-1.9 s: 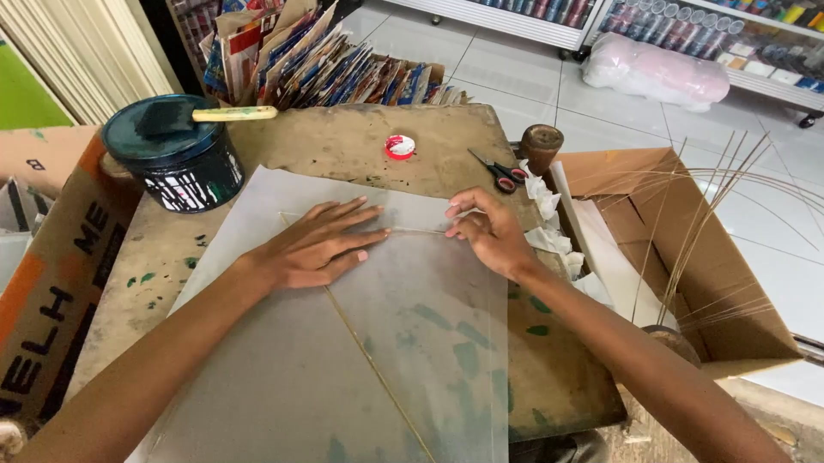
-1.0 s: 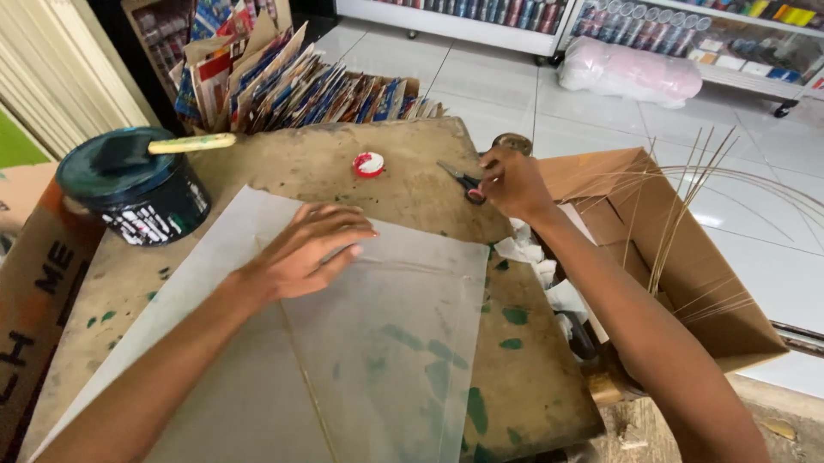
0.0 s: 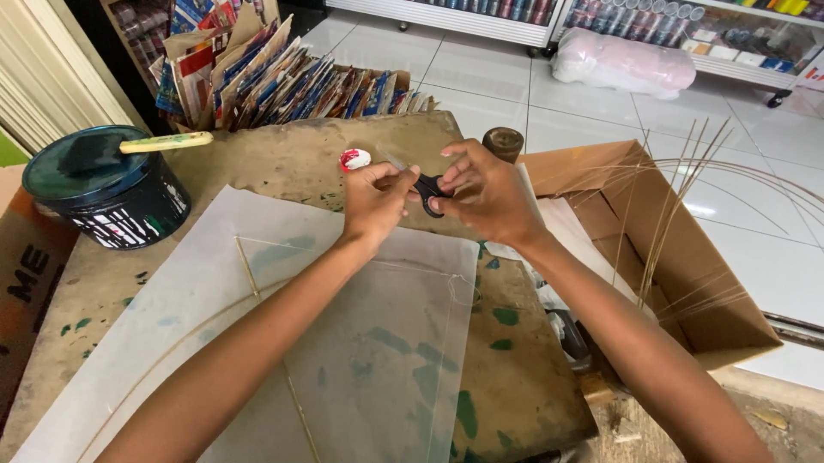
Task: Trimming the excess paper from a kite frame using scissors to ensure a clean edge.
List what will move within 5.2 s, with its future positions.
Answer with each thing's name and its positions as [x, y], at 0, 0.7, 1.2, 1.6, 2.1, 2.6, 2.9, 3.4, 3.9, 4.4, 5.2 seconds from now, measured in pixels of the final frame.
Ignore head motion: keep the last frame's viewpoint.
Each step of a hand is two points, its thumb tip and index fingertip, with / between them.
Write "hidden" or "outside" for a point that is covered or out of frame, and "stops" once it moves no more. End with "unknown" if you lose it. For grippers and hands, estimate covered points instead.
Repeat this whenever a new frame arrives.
black-handled scissors: [424, 186] [494, 200] [543, 276] [540, 292] [527, 293] [518, 288] stops
translucent white paper kite with bamboo frame: [278, 350] [278, 350] [323, 354] [322, 344] [313, 340] [314, 333] [318, 331] [332, 333] [334, 328] [330, 331] [325, 329]
left hand: [417, 170]/[416, 182] [451, 230]/[454, 234] [482, 247]/[477, 241] [486, 257]/[488, 246] [489, 253]/[496, 242] [493, 251]/[498, 241] stops
right hand: [436, 208]/[442, 153] [492, 227]/[495, 180] [553, 298]/[531, 259] [553, 317]/[528, 246] [543, 314]/[510, 252] [538, 308]/[501, 257] [533, 303]/[498, 259] [530, 300]/[509, 265] [527, 297]/[512, 266] [529, 299]/[510, 267] [532, 304]/[501, 262]

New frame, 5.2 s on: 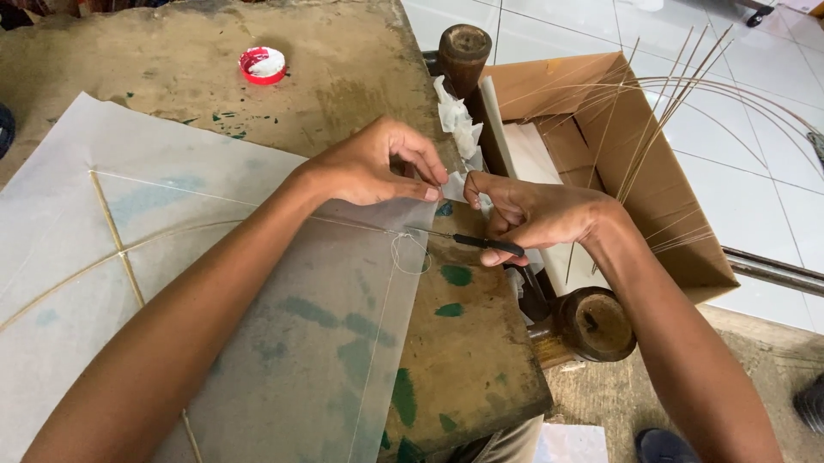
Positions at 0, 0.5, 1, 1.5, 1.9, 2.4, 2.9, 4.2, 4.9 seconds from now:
black-handled scissors: [466, 239] [462, 238] [457, 235] [454, 233] [449, 235] [444, 234] [437, 234] stops
left hand: [447, 200]/[451, 186] [447, 199]/[452, 184] [444, 197]/[449, 185] [445, 196]/[450, 182] [446, 196]/[450, 183] [445, 196]/[449, 182] [447, 198]/[448, 182] [427, 185]/[421, 174] [396, 183]/[401, 188]
right hand: [487, 263]/[453, 208] [481, 263]/[452, 213] [477, 260]/[453, 210] [473, 257]/[455, 210] [470, 256]/[448, 206] [460, 261]/[428, 192] [446, 263]/[419, 204] [451, 260]/[425, 193] [453, 260]/[430, 201]

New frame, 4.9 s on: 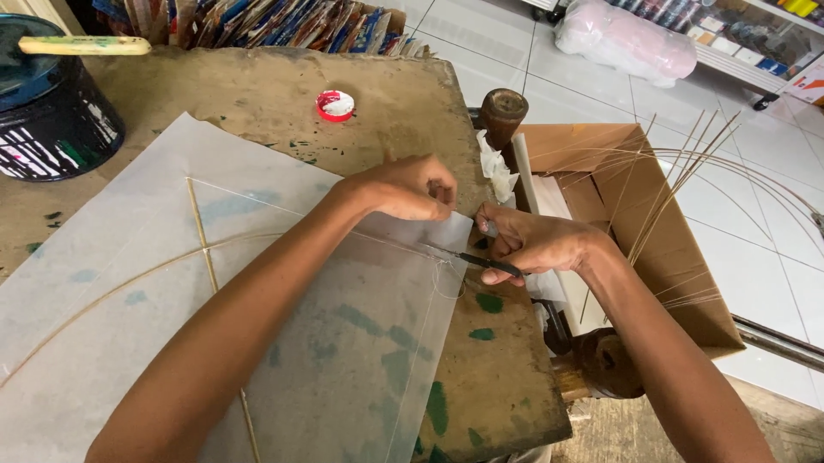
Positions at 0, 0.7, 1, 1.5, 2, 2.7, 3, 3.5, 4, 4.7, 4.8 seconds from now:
black-handled scissors: [471, 258] [470, 258] [470, 259] [470, 257] [466, 257] [466, 255] [465, 255] [465, 255] [461, 252] stops
left hand: [446, 213]/[448, 217] [423, 211]/[433, 209] [426, 215]/[430, 211] [434, 211]/[438, 206] stops
right hand: [488, 285]/[468, 232] [486, 287]/[468, 235] [487, 287]/[466, 233] [485, 284]/[465, 229] [484, 284]/[465, 232] [482, 281]/[462, 232] [481, 281]/[460, 225] [484, 281]/[460, 225] [480, 280]/[456, 214] [476, 279]/[450, 215] [472, 277]/[448, 210]

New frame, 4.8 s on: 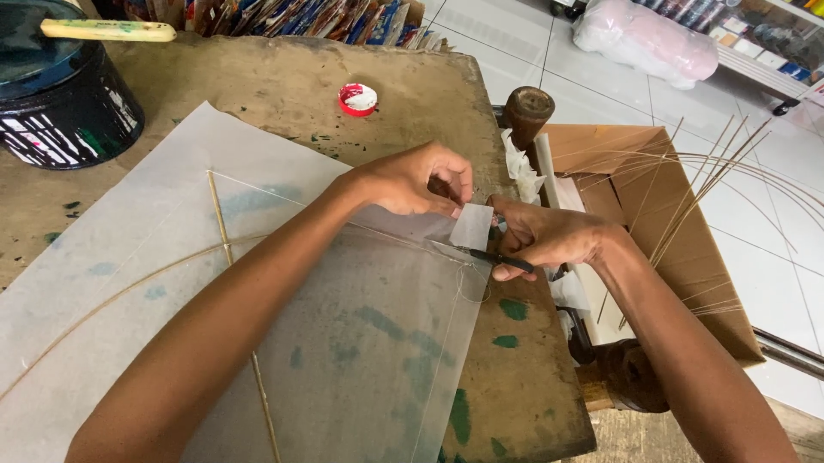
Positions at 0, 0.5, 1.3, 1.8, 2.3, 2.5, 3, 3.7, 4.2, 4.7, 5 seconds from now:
black-handled scissors: [480, 255] [479, 255] [473, 253] [471, 253] [472, 246] [473, 245] [465, 247] stops
left hand: [461, 220]/[465, 207] [463, 218]/[467, 205] [462, 220]/[465, 208] [471, 220]/[474, 209] [472, 218]/[473, 213] [471, 213]/[471, 211] [472, 215]/[475, 211] [473, 216]/[476, 206] [447, 211]/[469, 201] [438, 202]/[453, 193] [411, 200]/[433, 194]
right hand: [498, 283]/[472, 212] [494, 280]/[469, 220] [492, 281]/[467, 212] [480, 283]/[458, 216] [475, 264]/[457, 222] [475, 265]/[465, 234] [466, 273]/[465, 203] [468, 282]/[451, 225] [477, 273]/[460, 214] [478, 277]/[466, 224] [478, 279]/[467, 225]

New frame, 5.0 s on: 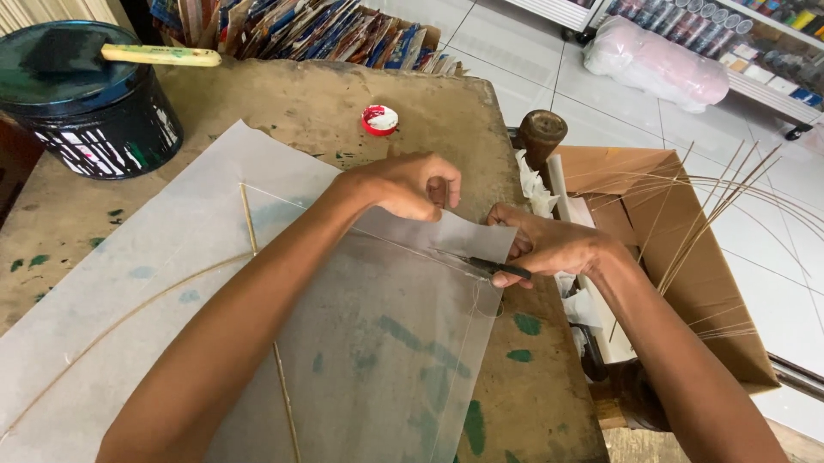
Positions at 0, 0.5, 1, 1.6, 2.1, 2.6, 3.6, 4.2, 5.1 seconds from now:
black-handled scissors: [480, 264] [473, 258] [471, 259] [471, 258] [468, 257] [464, 256] [470, 255] [455, 253] [448, 252]
right hand: [493, 293]/[482, 241] [488, 283]/[479, 235] [483, 288]/[473, 234] [484, 290]/[470, 233] [478, 284]/[464, 229] [472, 281]/[457, 234] [471, 284]/[465, 236] [461, 282]/[454, 227] [451, 282]/[440, 220]

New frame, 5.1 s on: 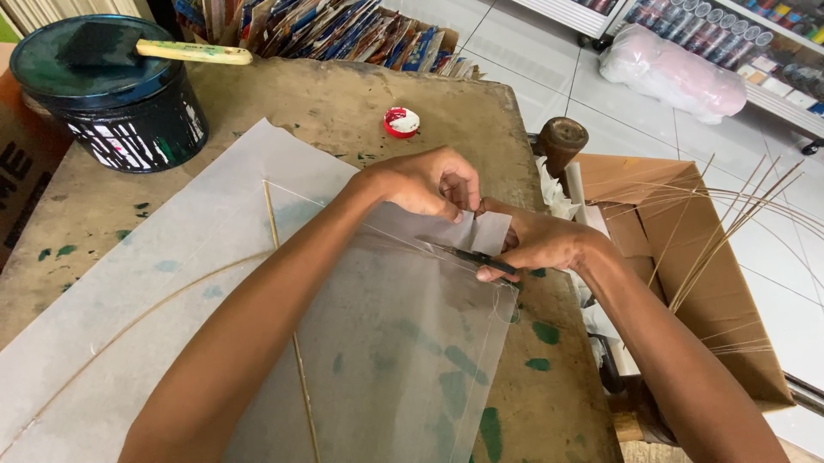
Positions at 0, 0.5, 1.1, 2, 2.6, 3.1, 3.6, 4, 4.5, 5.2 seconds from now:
black-handled scissors: [469, 256] [466, 254] [460, 255] [523, 268] [521, 215] [485, 209] [520, 231] [519, 242] stops
left hand: [459, 222]/[474, 212] [458, 222]/[475, 211] [458, 221]/[475, 210] [451, 222]/[471, 216] [439, 211]/[450, 202] [439, 317]/[446, 250] [440, 316]/[453, 255] [438, 319]/[462, 263] [440, 322]/[467, 282] [443, 333]/[474, 285]
right hand: [472, 287]/[460, 224] [472, 284]/[457, 222] [471, 284]/[454, 227] [537, 299]/[521, 239] [521, 241]/[542, 197] [485, 250]/[524, 187] [520, 276]/[544, 209] [530, 290]/[542, 218] [529, 294]/[539, 222] [521, 292]/[534, 221]

